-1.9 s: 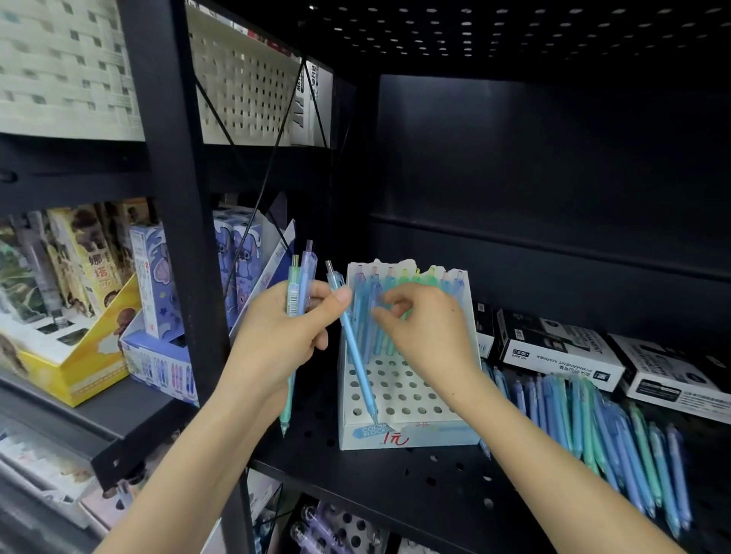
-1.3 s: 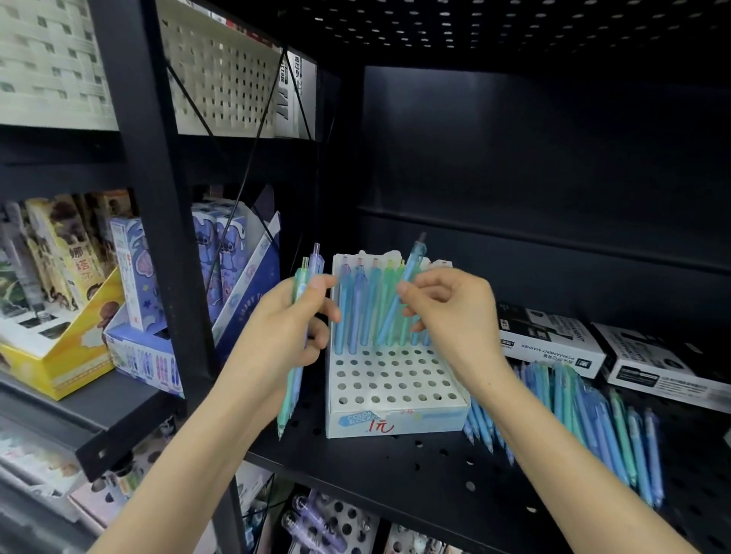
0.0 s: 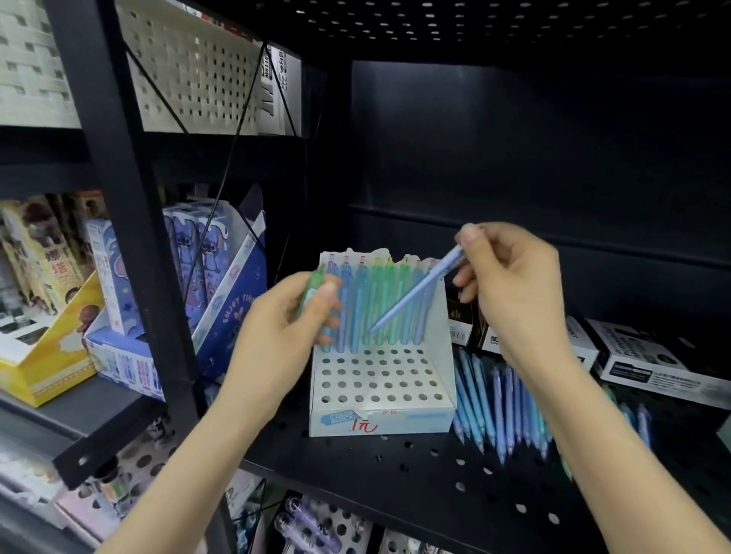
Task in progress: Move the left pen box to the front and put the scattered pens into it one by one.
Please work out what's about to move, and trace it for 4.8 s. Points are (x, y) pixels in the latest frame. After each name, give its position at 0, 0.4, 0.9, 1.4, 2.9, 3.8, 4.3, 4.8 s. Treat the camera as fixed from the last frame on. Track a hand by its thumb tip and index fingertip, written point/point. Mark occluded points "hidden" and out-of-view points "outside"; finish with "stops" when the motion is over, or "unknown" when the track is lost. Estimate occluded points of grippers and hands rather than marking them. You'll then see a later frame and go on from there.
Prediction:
lavender blue pen: (417, 290) (381, 310) (372, 311) stops
mint green pen: (311, 292) (307, 283) (348, 294) (429, 285) (386, 311) stops
lavender blue pen: hidden hidden hidden hidden (643, 457) (677, 483) (693, 458) (521, 391)
light blue pen: hidden hidden hidden hidden (628, 458) (657, 472) (672, 443) (514, 344)
mint green pen: hidden hidden hidden hidden hidden (542, 400) (555, 352) (479, 324)
light blue pen: hidden hidden hidden hidden hidden (514, 404) (534, 379) (461, 394)
left hand: (332, 282)/(348, 281) (296, 275)/(321, 293) (335, 301)/(357, 284) (350, 309)/(353, 281) (496, 367)/(509, 342) (556, 397)/(531, 394) (560, 360)/(561, 360) (521, 356)/(511, 370)
right hand: (468, 224)/(451, 245) (393, 249)/(394, 262) (381, 260)/(384, 265) (466, 249)/(453, 258) (637, 407)/(660, 398) (606, 417)/(640, 442) (638, 387)/(644, 409) (500, 313)/(514, 346)

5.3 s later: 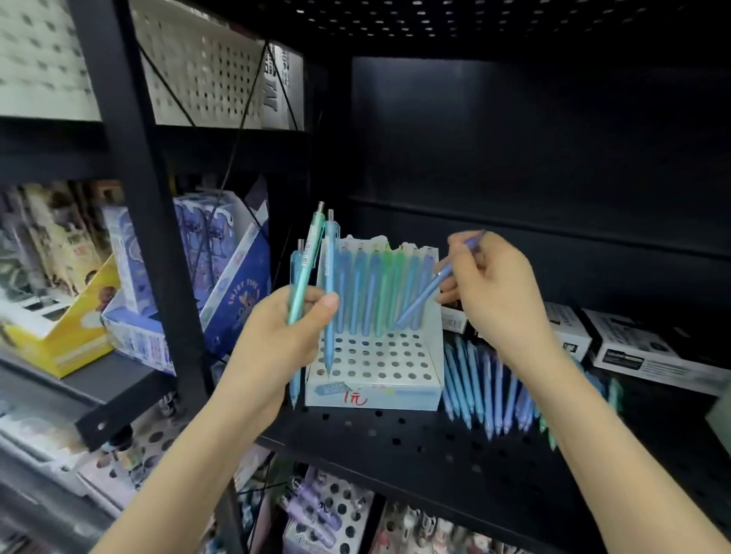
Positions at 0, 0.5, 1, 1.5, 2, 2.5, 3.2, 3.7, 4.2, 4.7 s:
lavender blue pen: (435, 283) (401, 302) (395, 300) stops
light blue pen: (330, 291) (328, 295) (329, 295) (421, 288) (422, 289) (413, 297) stops
mint green pen: (305, 268) (307, 271) (309, 271) (353, 276) (344, 283) (345, 284) (413, 278) (429, 296) (425, 300) (420, 300)
light blue pen: (296, 326) (296, 324) (297, 322) (339, 307) (321, 323) (320, 324) (350, 290) (347, 288) (373, 292) (414, 287)
left hand: (333, 291)/(333, 300) (330, 295)/(330, 302) (332, 296)/(330, 300) (375, 294)/(374, 304) (337, 287)/(354, 303) (337, 288)/(353, 303) (367, 285)/(377, 304) (339, 294)/(350, 293) (365, 303)/(370, 296) (381, 298)/(383, 284)
right hand: (455, 240)/(443, 250) (414, 266)/(415, 256) (398, 269)/(403, 247) (419, 247)/(425, 268) (415, 261)/(431, 281) (418, 256)/(425, 259) (451, 240)/(446, 239) (435, 259)/(439, 266) (429, 264)/(438, 262) (437, 266)/(427, 267)

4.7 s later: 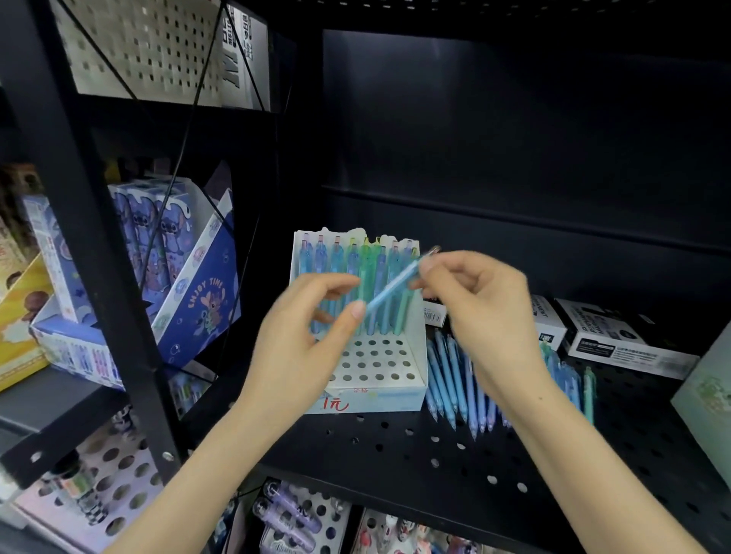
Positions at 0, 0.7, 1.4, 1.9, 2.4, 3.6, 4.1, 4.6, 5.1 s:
white perforated pen display box: (359, 335) (356, 334) (357, 335) (344, 323) stops
light blue pen: (396, 284) (417, 299) (407, 304) (391, 292) stops
mint green pen: hidden hidden hidden hidden (589, 415) (648, 439) (545, 380) (485, 312) (395, 288)
light blue pen: hidden hidden hidden hidden (573, 418) (614, 415) (524, 349) (381, 295) (300, 285)
light blue pen: hidden hidden hidden hidden hidden (439, 366) (475, 378) (342, 347) (262, 340)
lavender blue pen: hidden hidden hidden hidden hidden (429, 368) (454, 412) (324, 383) (248, 359)
left hand: (362, 298)/(363, 282) (332, 348)/(290, 266) (325, 347)/(288, 266) (314, 330)/(281, 255) (480, 369)/(438, 315) (463, 316)/(459, 318) (535, 353)/(517, 360) (390, 314)/(378, 329) (301, 299)/(301, 313)
right hand: (421, 262)/(410, 263) (432, 255)/(429, 268) (417, 260)/(421, 276) (554, 367)/(574, 358) (547, 378)/(589, 359) (590, 365)/(582, 372) (519, 298)/(511, 308) (530, 237)/(483, 274) (427, 233)/(413, 248)

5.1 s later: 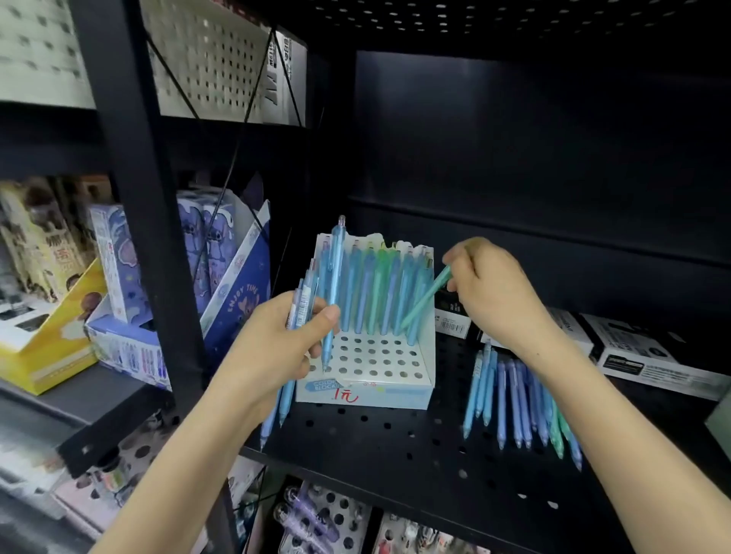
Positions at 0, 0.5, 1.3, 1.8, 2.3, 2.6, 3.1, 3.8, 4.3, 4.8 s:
white perforated pen display box: (369, 331) (369, 331) (369, 331) (369, 331) (369, 331) (369, 331) (368, 332) (386, 336) stops
mint green pen: (425, 299) (415, 302) (410, 306) stops
light blue pen: (333, 294) (335, 303) (408, 291) (400, 302) (391, 308) stops
light blue pen: (297, 345) (295, 348) (310, 354) (306, 353) (319, 347) (333, 351) (396, 296) (397, 310) (395, 315) hidden
lavender blue pen: (283, 363) (284, 365) (295, 377) (290, 376) (302, 365) (319, 364) (297, 298) (317, 305) (322, 302) (387, 299)
left hand: (335, 307)/(334, 320) (334, 314)/(333, 315) (353, 312)/(352, 324) (320, 306)/(334, 320) (339, 306)/(352, 315) (361, 308)/(369, 325) (305, 287)/(309, 268) (327, 294)/(343, 290) (336, 290)/(339, 262) (372, 309)/(372, 268)
right hand: (458, 246)/(442, 260) (421, 265)/(429, 254) (435, 238)/(419, 248) (415, 255)/(409, 244) (395, 267)/(399, 250) (350, 282)/(349, 298) (405, 243)/(421, 263) (386, 265)/(413, 282) (381, 279)/(405, 287) (401, 273)/(401, 286)

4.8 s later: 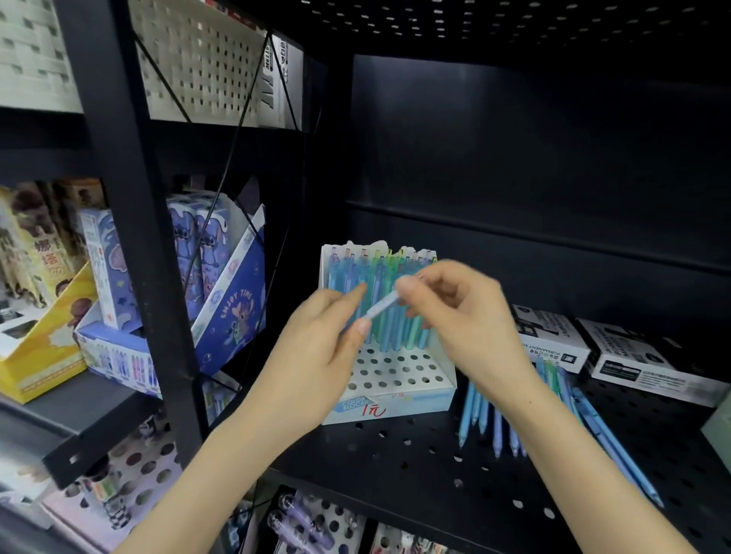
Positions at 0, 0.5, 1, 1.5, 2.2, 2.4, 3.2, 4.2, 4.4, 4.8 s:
lavender blue pen: (383, 305) (391, 310) (378, 315) (372, 312) (365, 309) (365, 309) (365, 309) hidden hidden hidden
light blue pen: hidden hidden hidden (627, 456) (613, 445) (608, 445) (641, 427) (555, 329) (545, 315) (486, 298)
lavender blue pen: hidden hidden hidden (623, 474) (609, 475) (602, 474) (631, 451) (479, 350) (390, 310) (322, 300)
light blue pen: hidden hidden hidden hidden (479, 395) (479, 402) (503, 388) (437, 381) (348, 343) (291, 328)
light blue pen: hidden hidden hidden hidden (464, 409) (466, 409) (490, 403) (425, 379) (334, 355) (276, 347)
light blue pen: hidden hidden hidden hidden hidden hidden (482, 433) (415, 448) (329, 425) (275, 409)
left hand: (366, 315)/(367, 273) (335, 335)/(322, 280) (350, 343)/(323, 278) (446, 344)/(437, 320) (526, 398)/(476, 340) (517, 399)/(477, 355) (524, 352)/(524, 372) (485, 352)/(478, 367) (391, 318)/(388, 323) (325, 305)/(329, 307)
right hand: (395, 280)/(396, 292) (395, 262)/(415, 283) (369, 269)/(391, 283) (586, 383)/(608, 382) (578, 418)/(599, 395) (590, 434)/(598, 419) (613, 417)/(616, 408) (538, 320)/(534, 317) (528, 311)/(548, 280) (479, 268)/(472, 282)

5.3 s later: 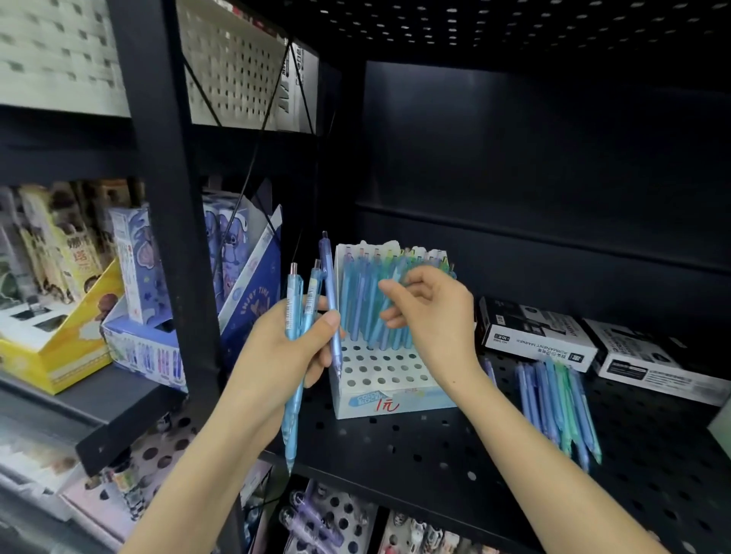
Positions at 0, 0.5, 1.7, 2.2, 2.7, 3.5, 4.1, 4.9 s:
light blue pen: (386, 303) (374, 317) hidden hidden hidden hidden hidden hidden
lavender blue pen: (331, 304) (332, 305) (376, 291) (366, 308) (359, 324) hidden hidden hidden
light blue pen: (305, 331) (306, 328) (295, 351) (301, 344) (327, 341) (356, 310) (349, 311) hidden
light blue pen: (292, 348) (293, 345) (279, 354) (287, 347) (308, 341) (285, 358) (283, 344) (485, 286)
light blue pen: (294, 400) (290, 398) (283, 404) (287, 403) (299, 397) (301, 376) (313, 347) (357, 301)
left hand: (334, 309)/(337, 304) (338, 307)/(340, 306) (313, 301)/(334, 309) (317, 297)/(342, 301) (344, 295)/(374, 307) (319, 317)/(329, 299) (319, 279)/(347, 301) (361, 271)/(369, 295)
right hand: (383, 280)/(392, 285) (361, 285)/(383, 305) (384, 249)/(377, 255) (364, 273)/(365, 256) (366, 262)/(359, 275) (364, 259)/(365, 267) (367, 297)/(363, 309) (478, 279)/(491, 272)

